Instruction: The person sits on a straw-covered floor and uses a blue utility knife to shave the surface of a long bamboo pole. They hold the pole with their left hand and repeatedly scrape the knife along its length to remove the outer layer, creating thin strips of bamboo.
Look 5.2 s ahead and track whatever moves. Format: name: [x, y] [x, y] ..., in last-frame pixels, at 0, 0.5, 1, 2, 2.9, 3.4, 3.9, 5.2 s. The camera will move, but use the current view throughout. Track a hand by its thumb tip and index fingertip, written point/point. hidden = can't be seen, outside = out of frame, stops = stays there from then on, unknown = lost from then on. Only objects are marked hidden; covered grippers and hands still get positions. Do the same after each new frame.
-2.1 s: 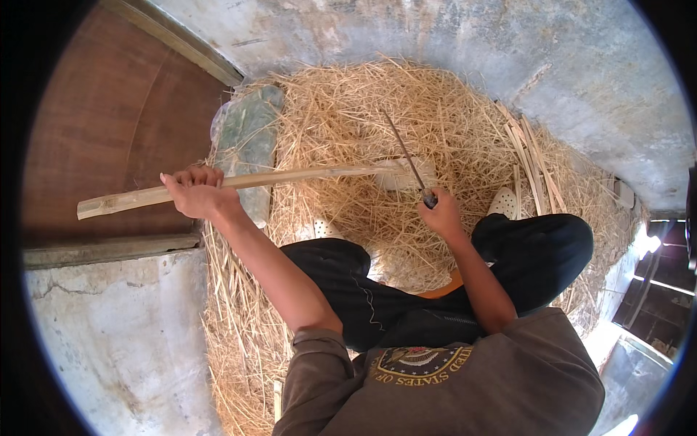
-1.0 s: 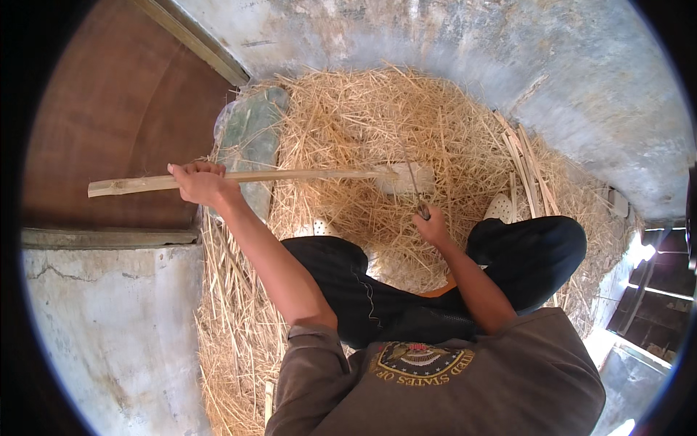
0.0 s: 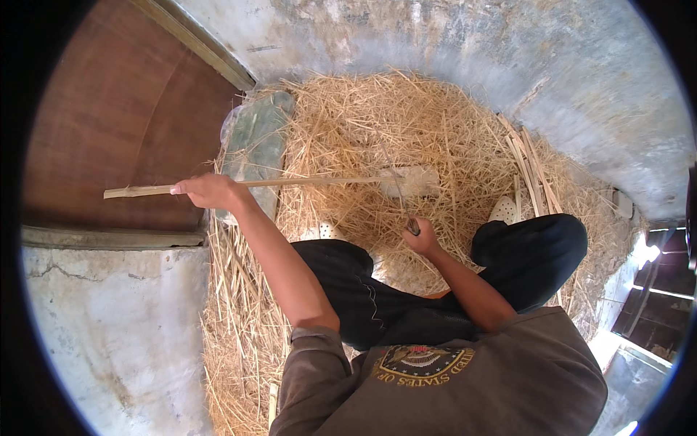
long bamboo strip: [253, 183] [255, 181] [257, 181] [303, 163] [325, 164] [362, 184] [294, 203] [414, 200]
dark machete: [401, 198] [407, 202] [415, 206] [561, 297] [512, 285] [512, 285] hidden hidden
blue utility knife: hidden hidden hidden hidden [480, 308] [570, 236] [474, 148] [502, 88]
left hand: [172, 192]/[206, 185] [172, 189]/[206, 178] [171, 192]/[203, 178] [151, 266]/[177, 244] [148, 277]/[178, 251] [171, 281]/[197, 265] [139, 264]/[154, 198] [399, 215]/[428, 228]
right hand: [404, 232]/[408, 234] [409, 235]/[411, 234] [418, 238]/[423, 242] [544, 306]/[542, 312] [474, 313]/[479, 310] [552, 219]/[556, 209] [453, 167]/[455, 160] [490, 100]/[495, 104]

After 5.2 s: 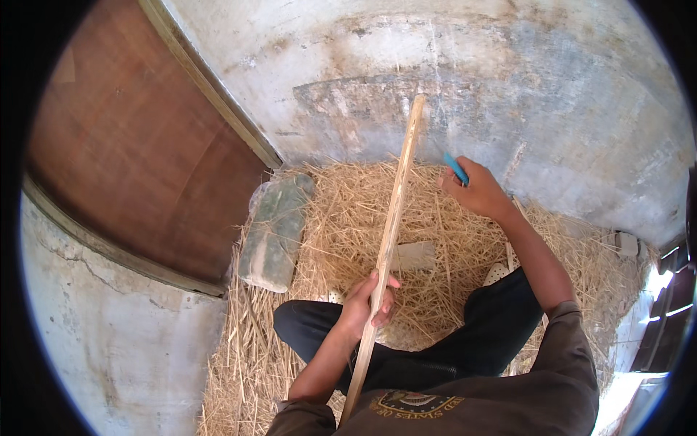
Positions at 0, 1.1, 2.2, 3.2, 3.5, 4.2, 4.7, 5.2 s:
long bamboo strip: [384, 262] [390, 265] [388, 279] [386, 279] [387, 285] [410, 313] [389, 276] [385, 277]
blue utility knife: [455, 168] [420, 247] [412, 274] [410, 273] [422, 243] [486, 153] [409, 275] [408, 267]
left hand: [373, 273]/[396, 283] [397, 287]/[402, 279] [381, 305]/[393, 302] [386, 316]/[380, 300] [387, 319]/[383, 302] [389, 366]/[392, 346] [378, 307]/[393, 298] [384, 312]/[389, 299]
right hand: [445, 180]/[453, 182] [404, 265]/[428, 243] [396, 295]/[424, 274] [395, 285]/[423, 270] [401, 267]/[426, 258] [466, 147]/[485, 168] [393, 294]/[426, 279] [392, 277]/[424, 266]

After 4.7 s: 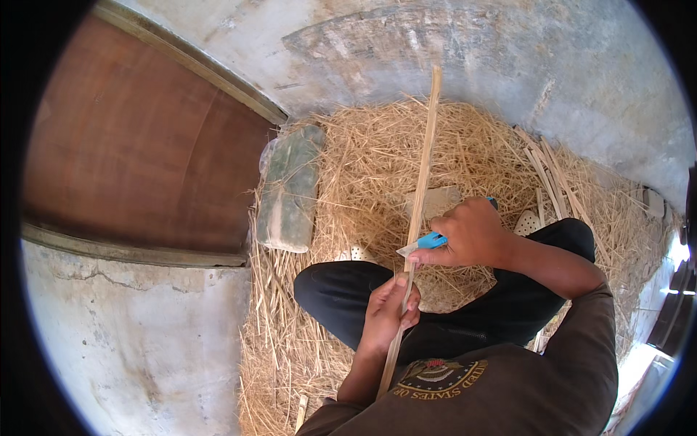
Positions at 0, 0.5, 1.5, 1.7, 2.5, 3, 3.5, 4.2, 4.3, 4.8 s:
long bamboo strip: [413, 240] [409, 241] [403, 241] [402, 244] [413, 253] [430, 263] [412, 230] [412, 236] [412, 239] [412, 247]
blue utility knife: [437, 238] [435, 228] [432, 242] [437, 222] [453, 169] [520, 91] [448, 202] [434, 234] [445, 188] [436, 227]
left hand: [402, 278]/[419, 264] [409, 283]/[415, 266] [403, 290]/[402, 267] [403, 289]/[399, 265] [408, 311]/[402, 285] [412, 321]/[419, 299] [403, 279]/[415, 263] [410, 287]/[408, 261] [411, 290]/[409, 265] [410, 298]/[408, 273]
right hand: [419, 262]/[456, 240] [417, 243]/[453, 226] [414, 257]/[449, 237] [416, 255]/[448, 231] [431, 199]/[459, 184] [493, 87]/[516, 112] [424, 241]/[462, 222] [418, 241]/[452, 217] [424, 210]/[457, 194] [422, 236]/[453, 218]

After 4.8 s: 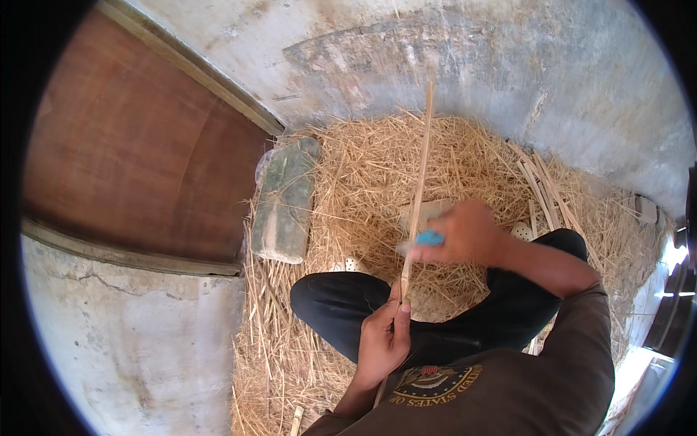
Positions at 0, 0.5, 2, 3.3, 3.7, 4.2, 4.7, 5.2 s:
long bamboo strip: [408, 256] [409, 251] [416, 281] [404, 257] [407, 256] [408, 259] [411, 275] [394, 264]
blue utility knife: [432, 238] [432, 251] [476, 126] [441, 185] [441, 190] [440, 177] [459, 151] [474, 150]
left hand: [406, 306]/[405, 281] [406, 303]/[404, 282] [401, 349]/[403, 325] [401, 302]/[403, 280] [403, 307]/[406, 295] [409, 308]/[410, 299] [406, 328]/[402, 304] [387, 319]/[397, 298]
right hand: [418, 246]/[449, 229] [415, 276]/[447, 249] [453, 131]/[481, 134] [417, 212]/[451, 201] [418, 215]/[452, 206] [419, 202]/[452, 195] [437, 158]/[470, 162] [450, 156]/[482, 168]

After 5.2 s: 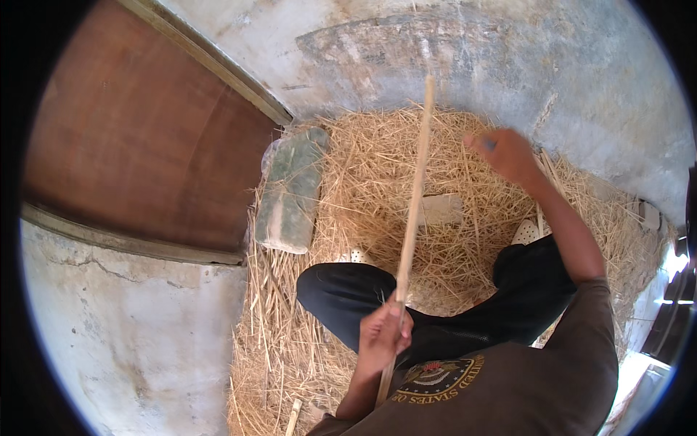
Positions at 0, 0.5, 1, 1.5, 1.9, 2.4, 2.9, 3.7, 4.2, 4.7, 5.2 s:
long bamboo strip: [407, 253] [410, 247] [406, 239] [413, 245] [406, 251] [406, 248] [416, 260] [479, 287] [411, 243] [412, 250] [416, 263]
blue utility knife: [488, 143] [438, 225] [441, 201] [439, 245] [439, 219] [437, 218] [445, 204] [440, 226] [437, 241] [445, 192] [447, 185]
left hand: [399, 310]/[409, 289] [404, 299]/[410, 278] [406, 300]/[404, 274] [406, 307]/[407, 286] [408, 311]/[399, 285] [406, 305]/[400, 281] [412, 322]/[407, 296] [428, 367]/[429, 338] [405, 298]/[407, 271] [408, 306]/[404, 280] [410, 320]/[405, 294]
right hand: [465, 147]/[495, 161] [420, 252]/[457, 230] [420, 216]/[451, 190] [423, 259]/[456, 235] [422, 229]/[454, 217] [419, 238]/[453, 219] [430, 214]/[462, 202] [499, 88]/[513, 114] [421, 263]/[453, 237] [420, 219]/[456, 209] [427, 199]/[460, 193]

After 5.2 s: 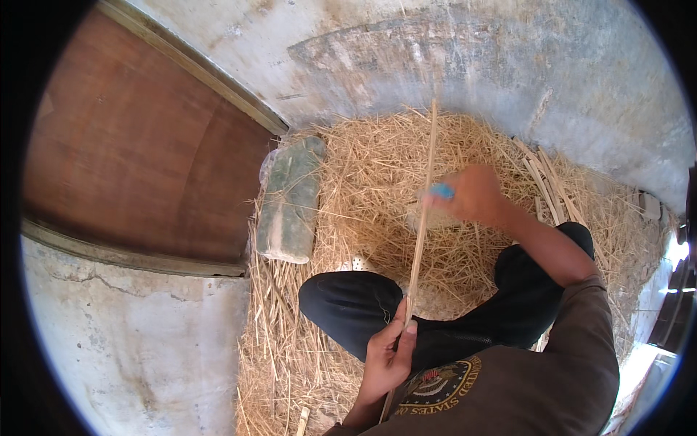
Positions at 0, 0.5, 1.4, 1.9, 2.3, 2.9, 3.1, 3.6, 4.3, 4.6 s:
long bamboo strip: [415, 270] [439, 288] [404, 246] [395, 246] [406, 244] [397, 248] [398, 247] [393, 248] [437, 274] [406, 252]
blue utility knife: [443, 191] [492, 109] [436, 231] [436, 232] [438, 237] [440, 218] [443, 228] [438, 249] [501, 96] [471, 160]
left hand: [411, 327]/[405, 301] [426, 355]/[423, 324] [402, 298]/[408, 277] [393, 302]/[402, 284] [399, 301]/[409, 284] [396, 309]/[404, 290] [393, 311]/[401, 291] [389, 308]/[397, 286] [416, 328]/[423, 308] [397, 312]/[409, 297]
right hand: [423, 206]/[457, 198] [471, 103]/[497, 123] [418, 262]/[452, 226] [419, 261]/[452, 227] [418, 267]/[457, 236] [424, 249]/[459, 216] [423, 254]/[459, 229] [421, 274]/[457, 247] [475, 101]/[495, 112] [449, 165]/[477, 171]

